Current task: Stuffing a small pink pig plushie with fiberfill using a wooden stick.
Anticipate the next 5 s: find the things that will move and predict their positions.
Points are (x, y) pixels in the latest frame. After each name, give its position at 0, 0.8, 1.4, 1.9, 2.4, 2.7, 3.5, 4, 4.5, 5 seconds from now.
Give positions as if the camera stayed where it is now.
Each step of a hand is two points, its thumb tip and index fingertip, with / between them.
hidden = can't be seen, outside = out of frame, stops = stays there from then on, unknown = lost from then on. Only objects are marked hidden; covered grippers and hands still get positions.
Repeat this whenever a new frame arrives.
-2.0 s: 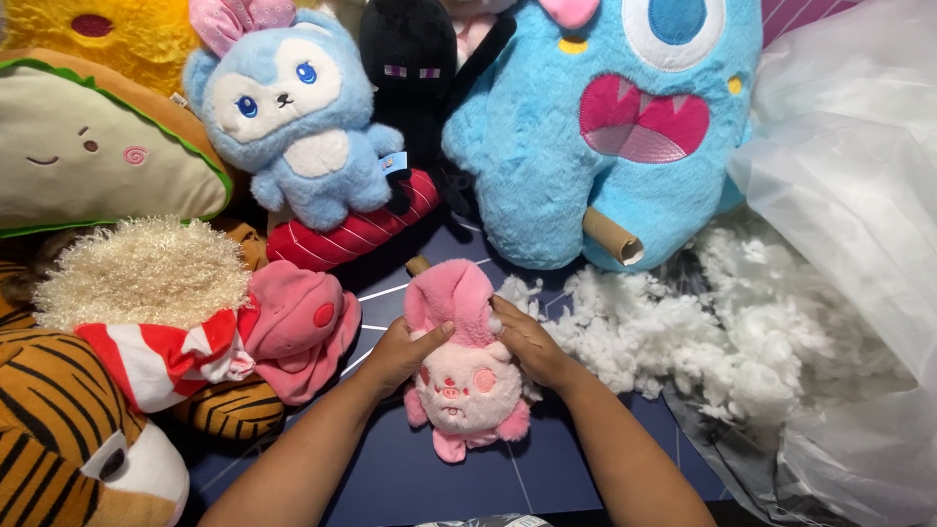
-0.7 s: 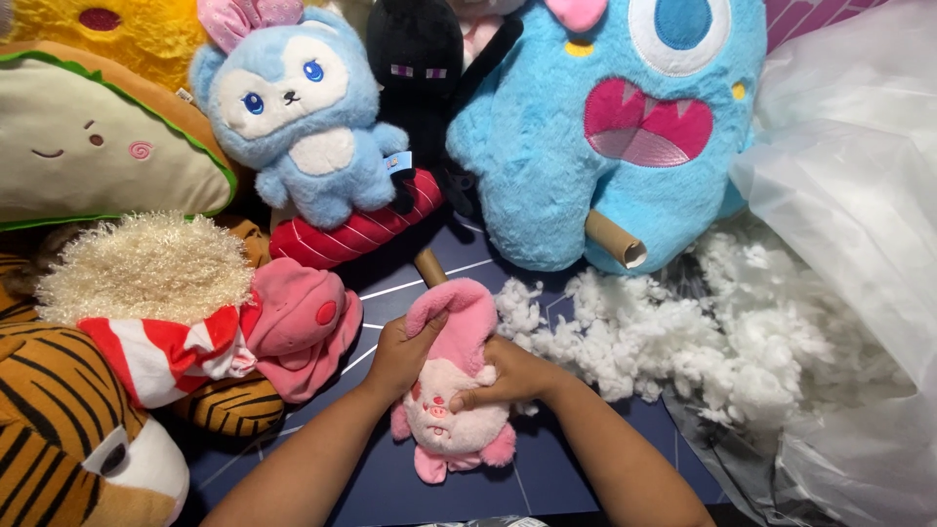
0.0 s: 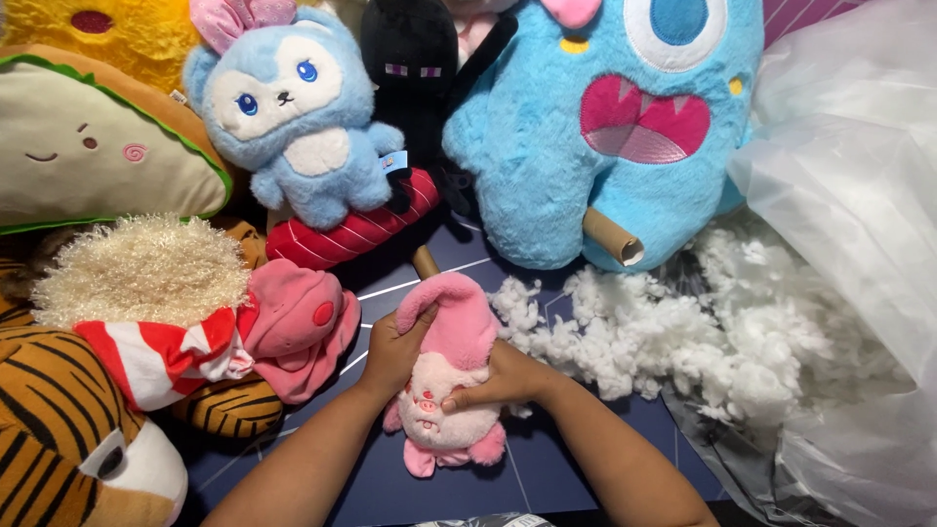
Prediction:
pink pig plushie: (447, 376) (442, 358) (428, 336) (436, 343) (443, 364) (442, 369) (434, 359) (445, 366) (439, 364) (444, 375)
left hand: (438, 304)/(438, 329) (411, 282)/(416, 315) (384, 272)/(395, 292) (392, 275)/(401, 302) (417, 294)/(425, 308) (419, 296)/(429, 303) (399, 289)/(409, 296) (416, 296)/(427, 295) (408, 297)/(418, 292) (423, 303)/(433, 298)
right hand: (453, 418)/(442, 362) (476, 362)/(481, 318) (488, 353)/(483, 310) (500, 299)/(498, 292) (477, 330)/(463, 319) (481, 343)/(474, 362) (447, 365)/(456, 355) (456, 336)/(455, 343) (461, 339)/(453, 349) (435, 398)/(454, 379)

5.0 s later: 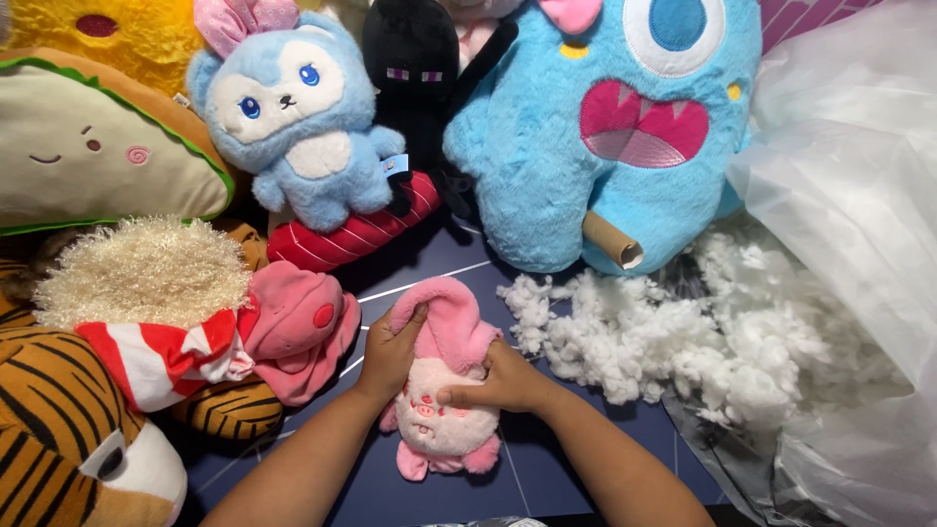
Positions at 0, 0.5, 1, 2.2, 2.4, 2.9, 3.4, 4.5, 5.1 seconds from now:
pink pig plushie: (444, 378) (444, 382) (482, 351) (512, 378) (506, 377) (496, 343) (447, 348) (467, 362) (467, 372)
long brown stick: (521, 410) (521, 410) (521, 410) (385, 319) (388, 281) (374, 320) stops
left hand: (424, 306)/(434, 300) (436, 311)/(443, 316) (417, 309)/(462, 324) (389, 357)/(421, 332) (383, 333)/(414, 313) (474, 360)/(440, 297) (400, 303)/(413, 299) (445, 326)/(446, 314) (459, 341)/(451, 324)
right hand: (435, 401)/(454, 382) (446, 433)/(439, 376) (517, 308)/(504, 310) (527, 309)/(525, 308) (524, 312)/(520, 307) (526, 320)/(512, 326) (528, 302)/(527, 296) (496, 332)/(493, 335) (485, 329)/(494, 319)

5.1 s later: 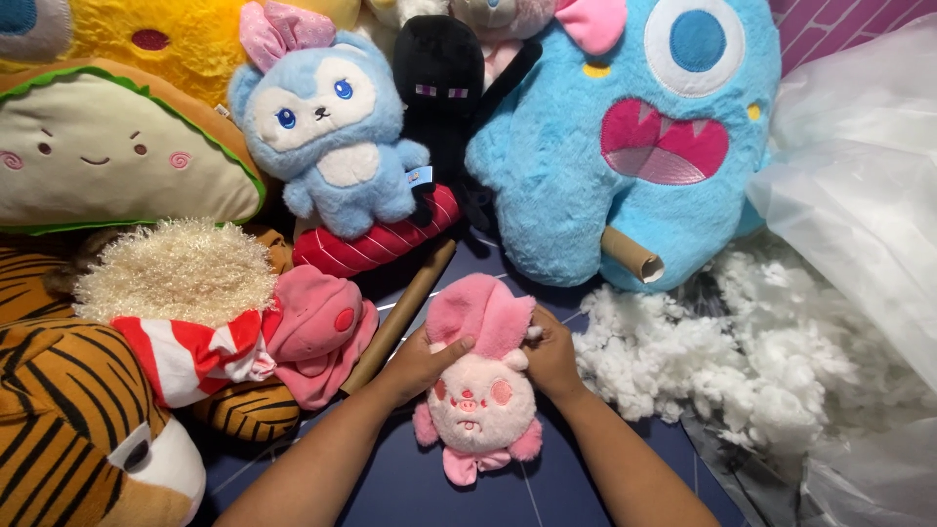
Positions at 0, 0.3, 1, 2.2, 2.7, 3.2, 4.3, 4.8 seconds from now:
pink pig plushie: (479, 378) (473, 386) (457, 406) (484, 356) (466, 357) (467, 353) (471, 373) (472, 373)
left hand: (471, 346)/(464, 330) (471, 342)/(463, 324) (455, 321)/(463, 324) (467, 340)/(459, 322) (438, 314)/(447, 322) (434, 305)/(450, 311) (456, 308)/(469, 327) (450, 320)/(468, 321)
right hand: (497, 335)/(506, 326) (502, 351)/(513, 369) (465, 420)/(467, 401) (486, 339)/(500, 334) (477, 359)/(503, 371) (478, 350)/(486, 334) (468, 393)/(474, 352) (478, 389)/(473, 344)

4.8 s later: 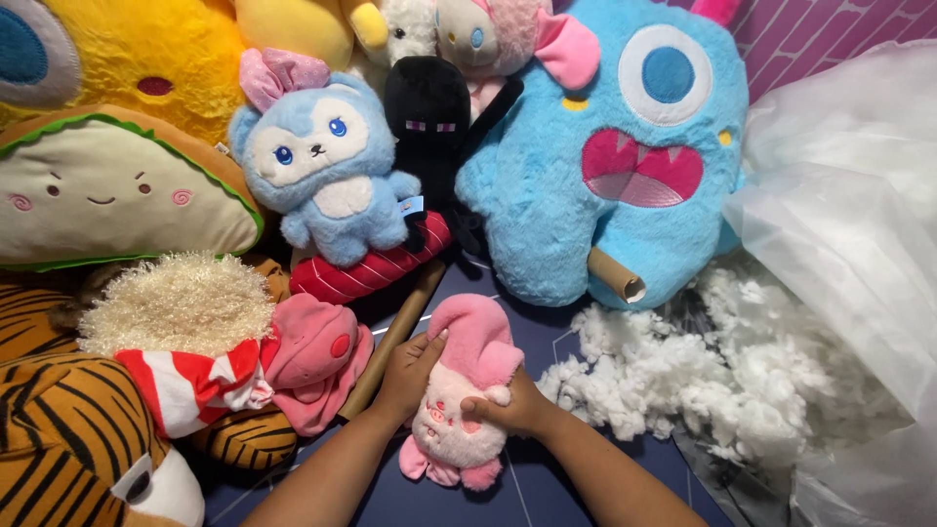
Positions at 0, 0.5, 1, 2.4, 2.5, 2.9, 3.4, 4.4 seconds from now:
pink pig plushie: (463, 392) (465, 382) (467, 374) (468, 366) (468, 367) (469, 369) (461, 376) (470, 406)
clump of white fiberfill: hidden hidden (548, 386) (548, 386) (548, 386) (556, 329) hidden hidden
left hand: (440, 340)/(458, 341) (428, 335)/(446, 341) (426, 326)/(440, 339) (459, 366)/(452, 340) (461, 367)/(452, 338) (462, 370)/(454, 338) (452, 368)/(445, 340) (464, 381)/(464, 361)
right hand: (468, 408)/(463, 364) (487, 409)/(511, 373) (524, 337)/(532, 307) (546, 429)/(547, 348) (550, 426)/(541, 352) (575, 310)/(572, 299) (502, 349)/(490, 352) (485, 375)/(490, 377)

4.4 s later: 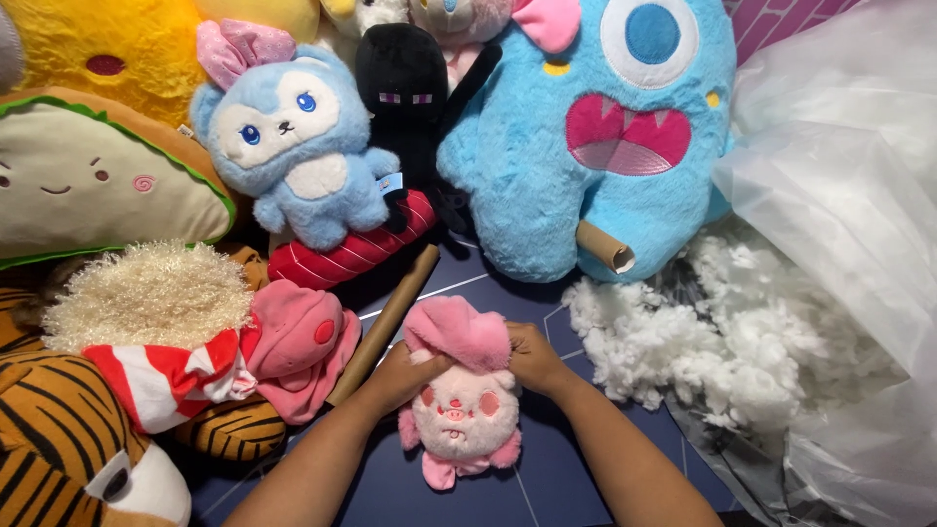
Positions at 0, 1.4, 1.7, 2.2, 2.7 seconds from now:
pink pig plushie: (460, 389) (443, 371) (444, 371) (449, 387) (460, 395)
clump of white fiberfill: hidden (500, 337) (501, 311) hidden hidden
left hand: (453, 365)/(453, 345) (432, 336)/(431, 317) (433, 336)/(430, 318) (442, 349)/(442, 327) (447, 364)/(448, 344)
right hand: (474, 358)/(479, 359) (501, 369)/(481, 308) (502, 331)/(488, 291) (487, 352)/(474, 339) (484, 349)/(485, 336)

